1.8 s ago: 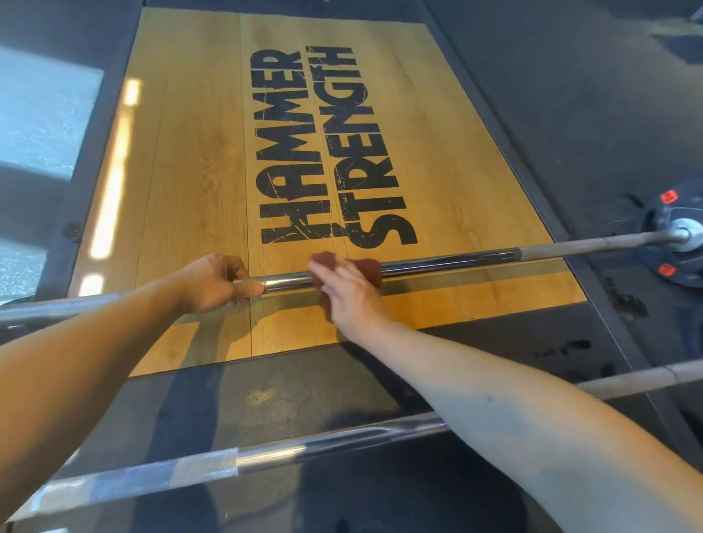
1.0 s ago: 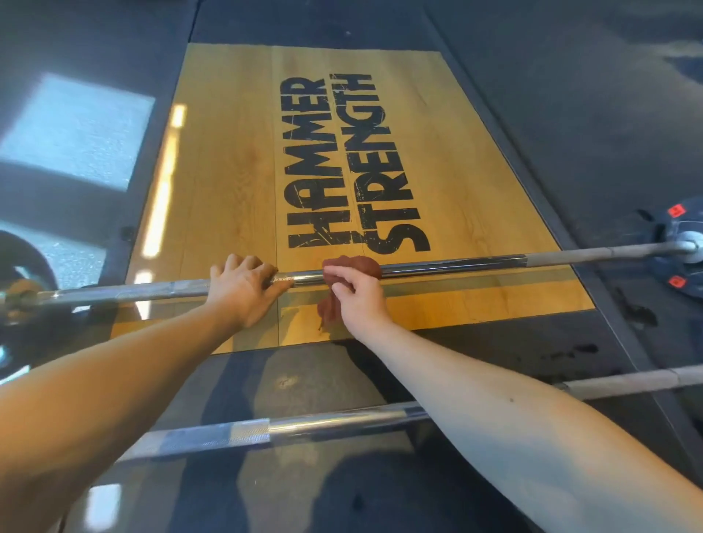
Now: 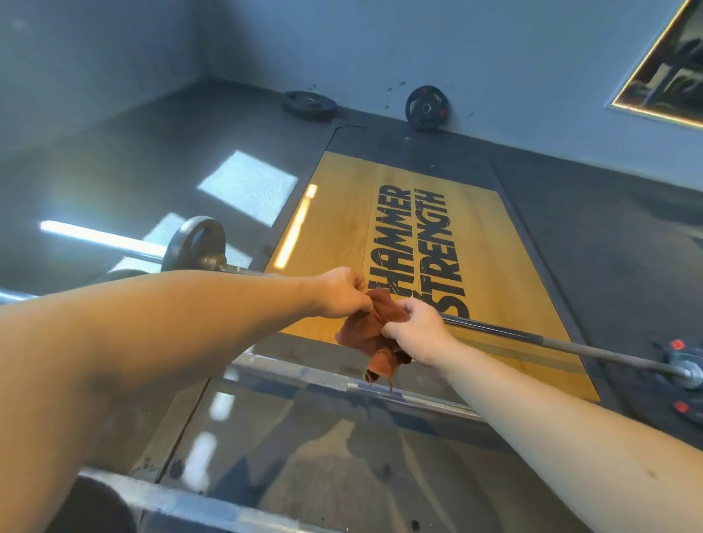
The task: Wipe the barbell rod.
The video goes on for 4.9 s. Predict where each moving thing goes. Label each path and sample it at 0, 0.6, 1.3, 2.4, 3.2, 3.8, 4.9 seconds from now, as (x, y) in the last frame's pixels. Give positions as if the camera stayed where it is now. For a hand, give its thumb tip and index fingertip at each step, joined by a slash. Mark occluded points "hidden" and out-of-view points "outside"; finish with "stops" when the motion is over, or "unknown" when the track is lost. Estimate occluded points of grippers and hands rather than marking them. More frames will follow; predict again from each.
reddish-brown cloth: (373, 332) (342, 343) (211, 422) (243, 334) (289, 334) (371, 310) (335, 307)
left hand: (370, 308)/(363, 302) (314, 315)/(321, 238) (179, 356)/(153, 348) (220, 311)/(210, 307) (285, 312)/(277, 304) (307, 292)/(309, 278) (304, 299)/(303, 292)
right hand: (380, 326)/(383, 311) (355, 323)/(371, 267) (223, 388)/(208, 351) (232, 320)/(241, 312) (279, 310)/(285, 299) (383, 291)/(385, 292) (332, 307)/(330, 304)

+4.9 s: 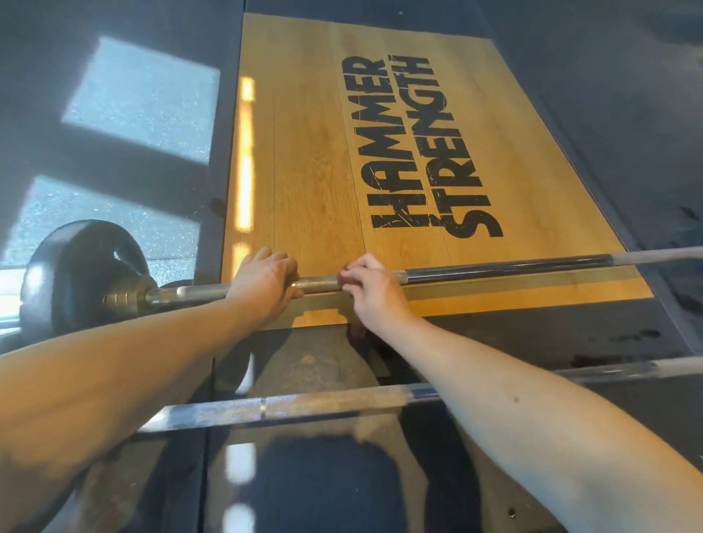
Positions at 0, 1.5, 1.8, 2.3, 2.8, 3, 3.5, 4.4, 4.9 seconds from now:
reddish-brown cloth: (354, 286) (391, 271) (347, 275) (358, 273) (395, 274) (317, 278) (337, 280) (300, 281) (276, 280)
left hand: (304, 284)/(298, 272) (306, 282)/(300, 274) (300, 284)/(292, 277) (301, 283)/(295, 274) (258, 288)/(253, 271) (231, 291)/(233, 288) (241, 288)/(238, 284) (242, 286)/(240, 276) (239, 290)/(236, 281)
right hand: (349, 288)/(344, 283) (399, 283)/(391, 280) (346, 293)/(341, 289) (353, 288)/(349, 278) (394, 283)/(392, 267) (316, 292)/(311, 282) (345, 296)/(336, 287) (320, 290)/(302, 280) (286, 283)/(276, 280)

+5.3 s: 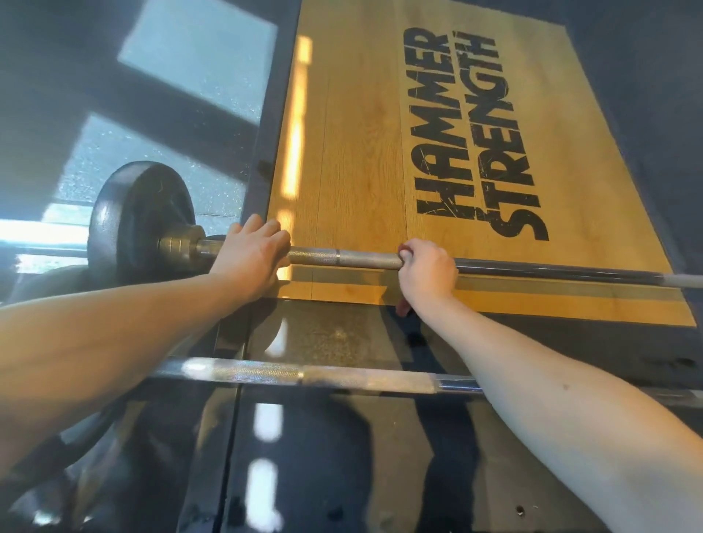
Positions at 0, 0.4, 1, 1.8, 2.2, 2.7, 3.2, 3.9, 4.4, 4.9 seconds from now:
reddish-brown cloth: (406, 268) (377, 259) (340, 265) (351, 241) (405, 254) (448, 246) (440, 244) (445, 271) (386, 260) (354, 250)
long steel barbell with black plates: (558, 273) (558, 270) (556, 266) (555, 256) (551, 248) (555, 252) (560, 254) (564, 256) (555, 253) (554, 252)
left hand: (288, 255)/(284, 247) (288, 253)/(283, 246) (290, 247)/(286, 239) (291, 231)/(289, 225) (305, 230)/(296, 206) (319, 233)/(304, 222) (324, 236)/(303, 225) (329, 233)/(301, 231) stops
right hand: (408, 250)/(403, 251) (383, 264)/(378, 250) (345, 253)/(346, 239) (349, 251)/(350, 230) (416, 256)/(406, 236) (454, 242)/(453, 225) (419, 256)/(437, 248) (419, 258)/(427, 244) (403, 245)/(394, 232) (366, 233)/(356, 225)

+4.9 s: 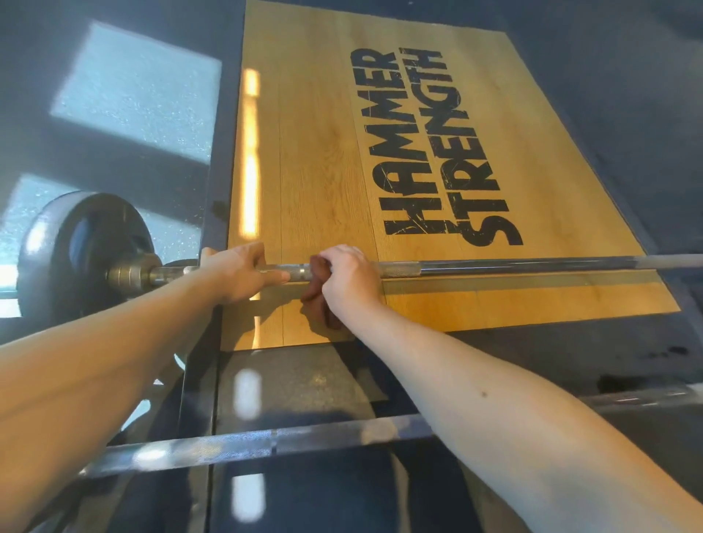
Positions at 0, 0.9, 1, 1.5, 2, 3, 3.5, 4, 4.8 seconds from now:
reddish-brown cloth: (320, 288) (315, 300) (325, 297) (403, 288) (423, 298) (399, 289) (333, 292) (339, 295) (387, 287)
right hand: (331, 269)/(319, 261) (327, 277)/(314, 261) (335, 273)/(315, 262) (384, 289)/(393, 262) (383, 275)/(398, 274) (393, 263)/(393, 255) (334, 278)/(324, 269) (340, 275)/(332, 271) (385, 269)/(379, 264)

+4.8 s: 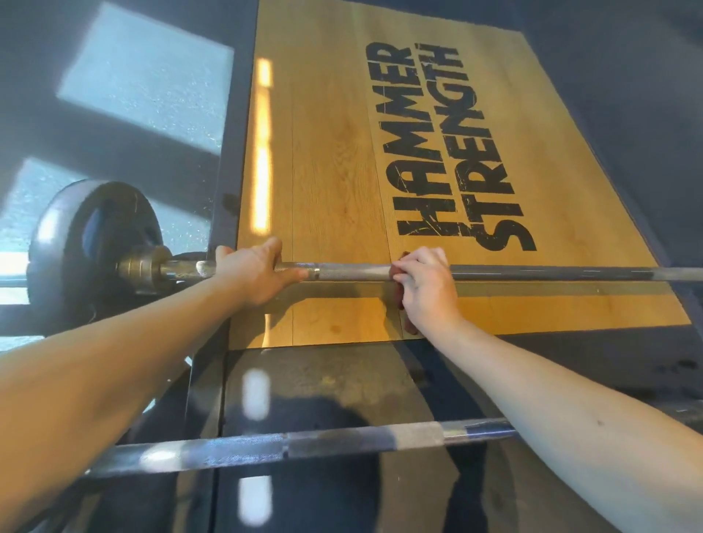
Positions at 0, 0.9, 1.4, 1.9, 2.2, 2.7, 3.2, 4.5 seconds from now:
reddish-brown cloth: (402, 290) (388, 296) (395, 287) (371, 272) (404, 281) (406, 279) (405, 280) (433, 280)
right hand: (400, 272)/(394, 266) (391, 269)/(384, 265) (401, 259)/(390, 250) (373, 264)/(370, 258) (407, 274)/(403, 262) (412, 278)/(406, 272) (413, 274)/(408, 272) (441, 281)/(435, 264)

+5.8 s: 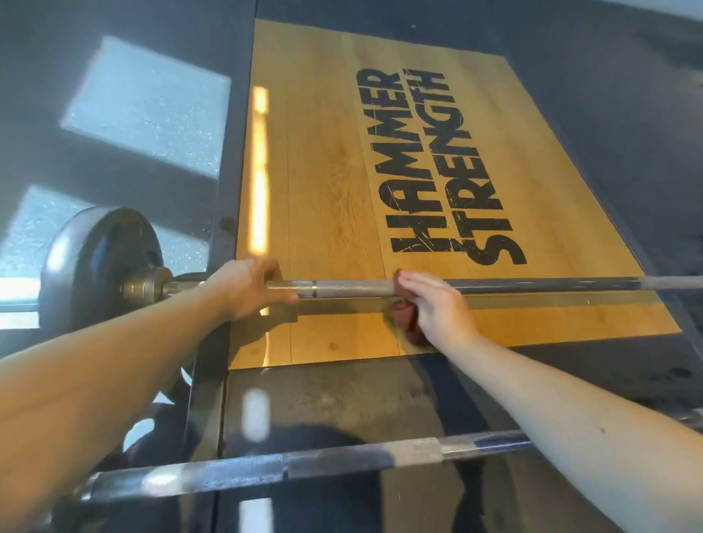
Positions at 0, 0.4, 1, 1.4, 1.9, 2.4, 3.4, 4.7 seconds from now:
reddish-brown cloth: (405, 308) (328, 320) (261, 317) (316, 323) (368, 313) (208, 323) (357, 312) (270, 407)
long steel barbell with black plates: (536, 285) (527, 282) (525, 286) (525, 284) (526, 286) (501, 284) (534, 290) (614, 362)
left hand: (302, 298)/(281, 287) (236, 293)/(232, 280) (234, 302)/(238, 276) (239, 293)/(242, 269) (219, 298)/(218, 273) (157, 284)/(155, 285) (166, 295)/(166, 277) (239, 411)/(221, 409)
right hand: (417, 299)/(400, 281) (340, 285)/(324, 284) (274, 301)/(259, 294) (319, 295)/(307, 290) (368, 292)/(359, 281) (206, 292)/(196, 287) (357, 295)/(342, 288) (300, 351)/(296, 339)

